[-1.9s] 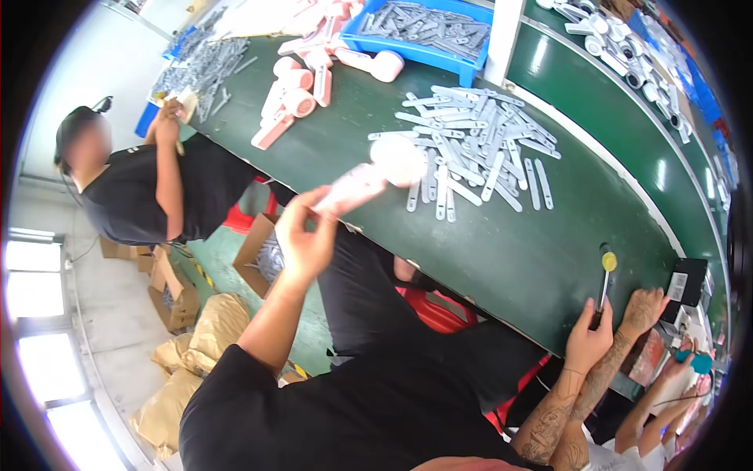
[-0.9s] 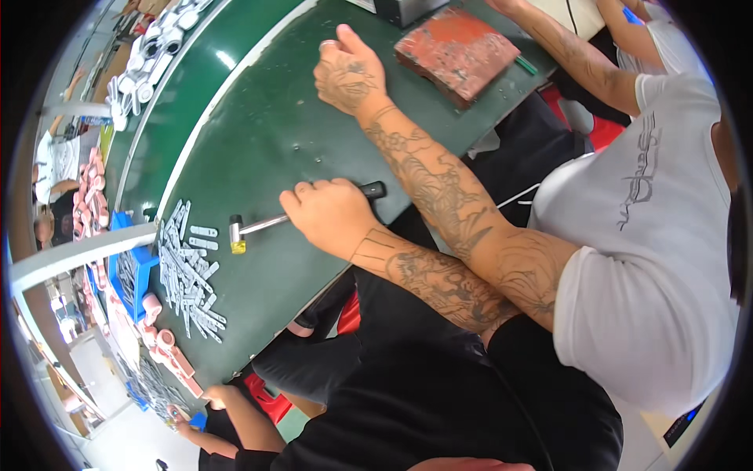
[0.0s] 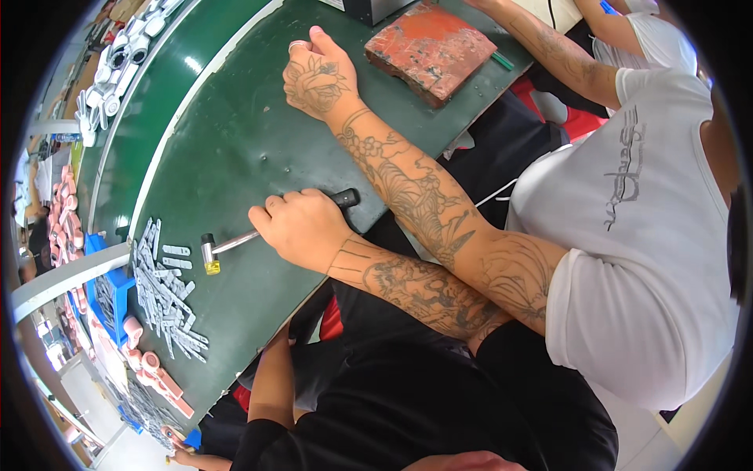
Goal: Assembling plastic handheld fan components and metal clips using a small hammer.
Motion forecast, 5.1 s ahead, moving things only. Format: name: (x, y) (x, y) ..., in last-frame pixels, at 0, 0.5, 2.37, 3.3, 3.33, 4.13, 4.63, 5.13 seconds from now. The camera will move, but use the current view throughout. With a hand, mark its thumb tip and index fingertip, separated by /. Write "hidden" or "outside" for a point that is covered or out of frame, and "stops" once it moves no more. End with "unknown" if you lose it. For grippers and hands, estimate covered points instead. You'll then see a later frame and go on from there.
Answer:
small hammer with yellow tip and black handle: (268, 228) (272, 231) (230, 207) (228, 212) (228, 214) (185, 247) (195, 232) (206, 209)
right hand: (272, 224)/(273, 220) (283, 225)/(280, 221) (239, 201)/(240, 194) (237, 206)/(234, 199) (236, 206)/(233, 198) (265, 58)/(275, 69) (202, 216)/(206, 215) (208, 213)/(207, 201)

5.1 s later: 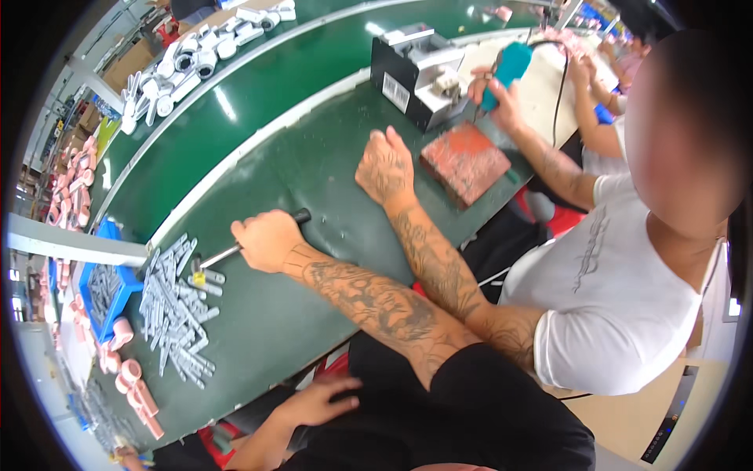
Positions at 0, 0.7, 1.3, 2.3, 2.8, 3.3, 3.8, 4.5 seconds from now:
small hammer with yellow tip and black handle: (245, 244) (245, 200) (232, 215) (234, 218) (246, 214) (233, 218) stops
left hand: (352, 400)/(351, 377) (346, 279)/(334, 260) (341, 281)/(328, 260) (340, 286)/(330, 268) (302, 271)/(301, 252) (305, 254)/(301, 252) (265, 241)/(268, 245) (244, 268)/(251, 277)
right hand: (244, 248)/(246, 237) (243, 203)/(251, 197) (231, 211)/(238, 207) (229, 212)/(237, 209) (255, 244)/(252, 210) (481, 345)/(478, 347) (525, 61)/(541, 78) (226, 206)/(248, 193)

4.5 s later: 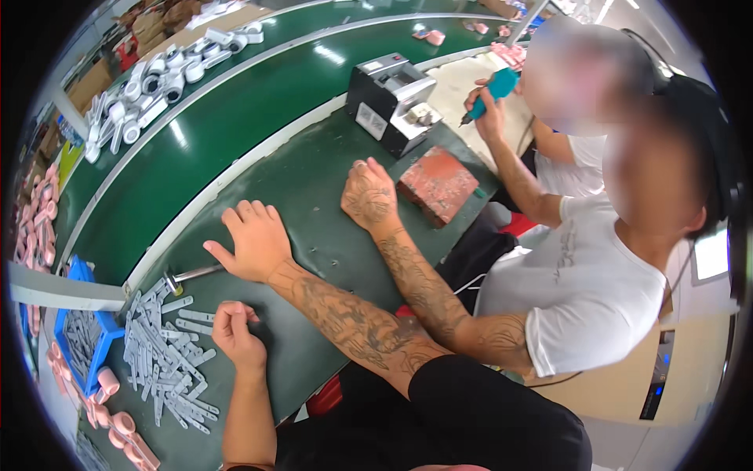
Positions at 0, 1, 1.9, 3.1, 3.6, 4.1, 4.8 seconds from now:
left hand: (236, 305)/(245, 314) (329, 295)/(324, 292) (324, 293)/(319, 290) stops
right hand: (212, 242)/(232, 228) (201, 253)/(218, 244) stops

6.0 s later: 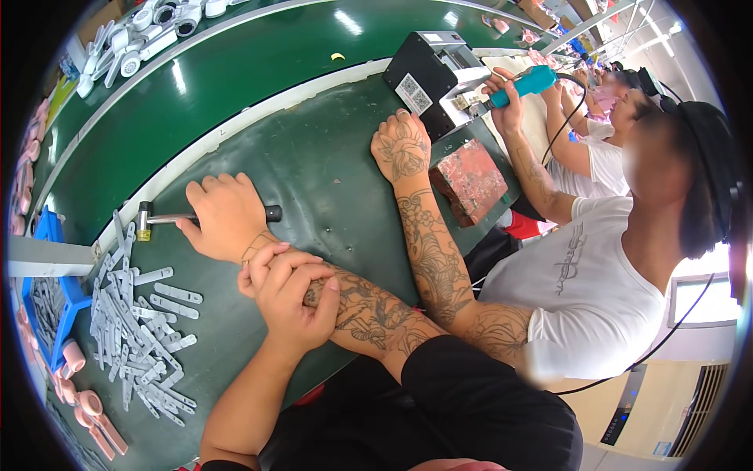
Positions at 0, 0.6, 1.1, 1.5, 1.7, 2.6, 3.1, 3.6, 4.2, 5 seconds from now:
right hand: (184, 222)/(200, 205) (184, 220)/(201, 206) (185, 221)/(202, 205) (188, 224)/(200, 204) (186, 228)/(198, 207) (167, 227)/(171, 213) (169, 227)/(174, 215) (166, 222)/(172, 210) (172, 228)/(179, 216) (173, 232)/(178, 213)

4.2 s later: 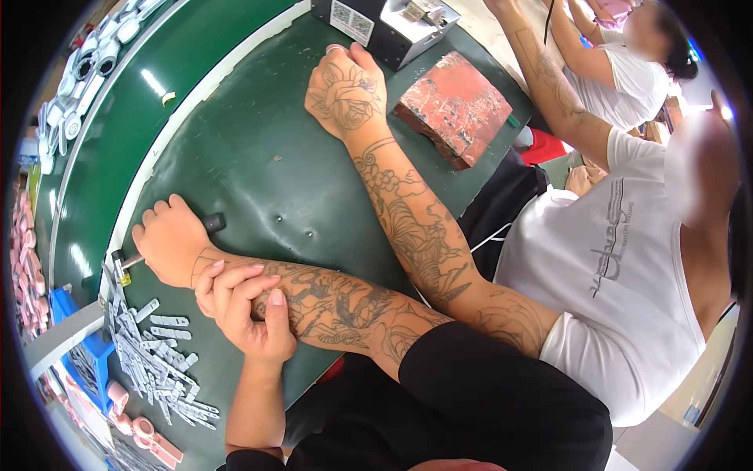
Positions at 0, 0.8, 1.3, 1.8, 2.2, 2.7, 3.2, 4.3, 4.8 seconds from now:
small hammer with yellow tip and black handle: (159, 247) (159, 247) (159, 247) (159, 247) (159, 247) (158, 252) (161, 248) (153, 245) (129, 276)
left hand: (273, 290)/(270, 282) (277, 291)/(273, 284) (277, 291)/(274, 284) (280, 293)/(276, 286) (284, 291)/(278, 282) (307, 276)/(296, 274) (311, 263)/(301, 263) (306, 261)/(298, 261) (308, 267)/(299, 266)
right hand: (152, 258)/(153, 246) (156, 260)/(154, 240) (156, 258)/(157, 241) (157, 261)/(158, 244) (157, 256)/(159, 239) (164, 250)/(168, 234) (170, 241)/(173, 226) (160, 238)/(167, 224) (142, 256)/(155, 232)

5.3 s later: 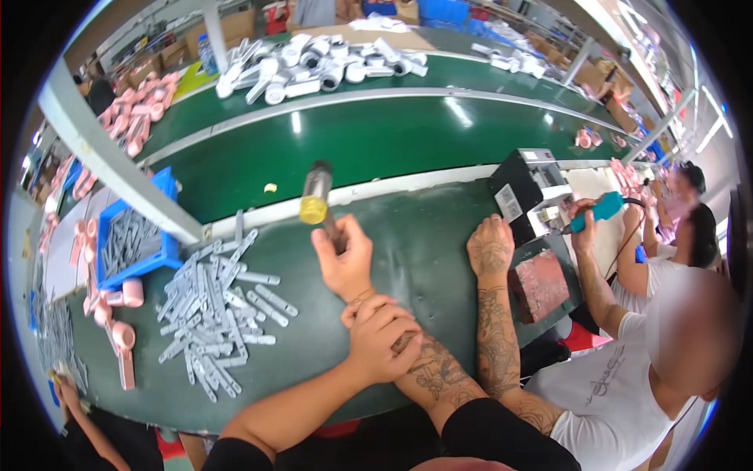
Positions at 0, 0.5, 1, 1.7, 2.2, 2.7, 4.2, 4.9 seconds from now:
small hammer with yellow tip and black handle: (329, 224) (329, 215) (315, 219) (304, 229) (316, 231) (378, 191) (270, 237) (274, 244)
left hand: (416, 337)/(413, 333) (410, 331)/(410, 326) (410, 332)/(408, 326) (409, 333)/(409, 328) (412, 333)/(411, 329) (421, 344)/(423, 332) (398, 340)/(391, 327) (408, 335)/(410, 324)
right hand: (313, 230)/(330, 242) (320, 221)/(329, 238) (307, 222)/(314, 240) (299, 236)/(308, 241) (308, 229)/(314, 234) (352, 217)/(353, 221) (292, 225)/(303, 243) (294, 232)/(309, 246)

